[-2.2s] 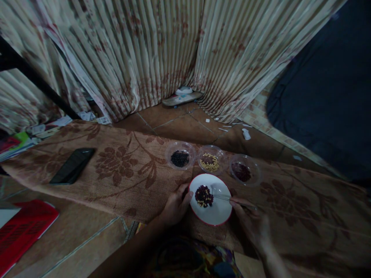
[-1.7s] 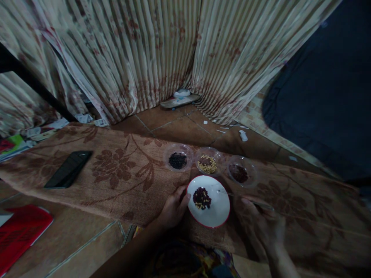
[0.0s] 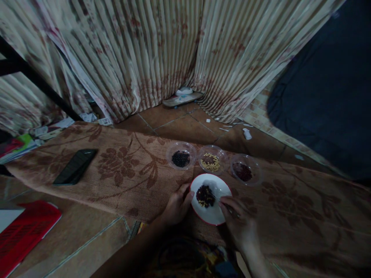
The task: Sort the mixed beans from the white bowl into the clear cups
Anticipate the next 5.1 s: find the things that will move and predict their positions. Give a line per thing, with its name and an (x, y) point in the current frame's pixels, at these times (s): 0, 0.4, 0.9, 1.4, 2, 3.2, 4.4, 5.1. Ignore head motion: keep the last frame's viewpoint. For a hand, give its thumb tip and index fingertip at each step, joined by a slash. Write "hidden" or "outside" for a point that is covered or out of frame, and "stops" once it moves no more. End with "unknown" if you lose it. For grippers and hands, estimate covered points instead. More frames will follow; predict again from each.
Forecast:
metal tweezers: (228, 207) (227, 213) (227, 217) (239, 213) (240, 214) (242, 218) (243, 214) (239, 212)
right hand: (222, 205)/(219, 203) (219, 210)/(217, 211) (222, 214)/(217, 212) (234, 214)/(230, 209) (239, 214)/(232, 207) (236, 219)/(234, 214) (237, 211)/(235, 210) (234, 211)/(231, 209)

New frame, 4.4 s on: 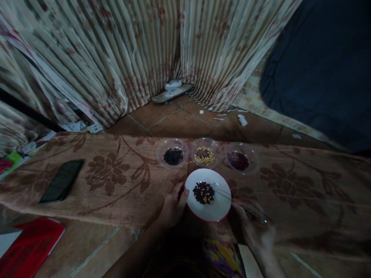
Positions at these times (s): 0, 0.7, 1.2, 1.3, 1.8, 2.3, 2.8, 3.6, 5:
metal tweezers: (241, 206) (237, 205) (257, 200) (282, 196) (270, 203) (239, 205) (236, 205) (279, 181) (237, 207)
right hand: (234, 204)/(233, 204) (231, 205)/(229, 203) (250, 197)/(248, 197) (263, 187)/(262, 187) (254, 198)/(255, 196) (234, 204)/(232, 204) (230, 204)/(229, 204) (267, 173)/(269, 174) (232, 207)/(230, 207)

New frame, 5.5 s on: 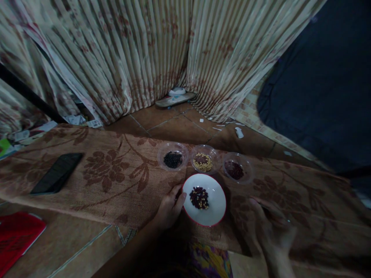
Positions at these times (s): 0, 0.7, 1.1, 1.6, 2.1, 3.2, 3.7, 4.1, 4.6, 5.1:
metal tweezers: (264, 207) (234, 205) (231, 206) (229, 206) (228, 206) (270, 188) (255, 203) (228, 200) (225, 198) (226, 202)
right hand: (250, 200)/(250, 202) (231, 205)/(229, 204) (226, 206)/(224, 205) (224, 205)/(222, 204) (223, 206)/(222, 203) (261, 184)/(262, 185) (245, 198)/(245, 197) (222, 200)/(222, 199) (220, 202)/(218, 200) (221, 205)/(220, 204)

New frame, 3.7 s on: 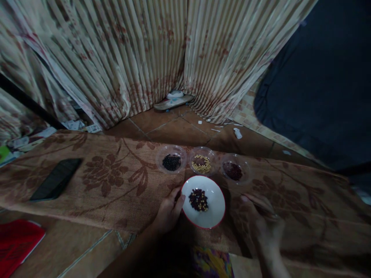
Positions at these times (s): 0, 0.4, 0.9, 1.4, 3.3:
metal tweezers: (254, 204) (227, 201) (224, 199) (226, 203) (235, 213)
right hand: (244, 198)/(244, 197) (222, 202)/(221, 201) (219, 203)/(218, 201) (221, 206)/(219, 205) (227, 214)/(227, 211)

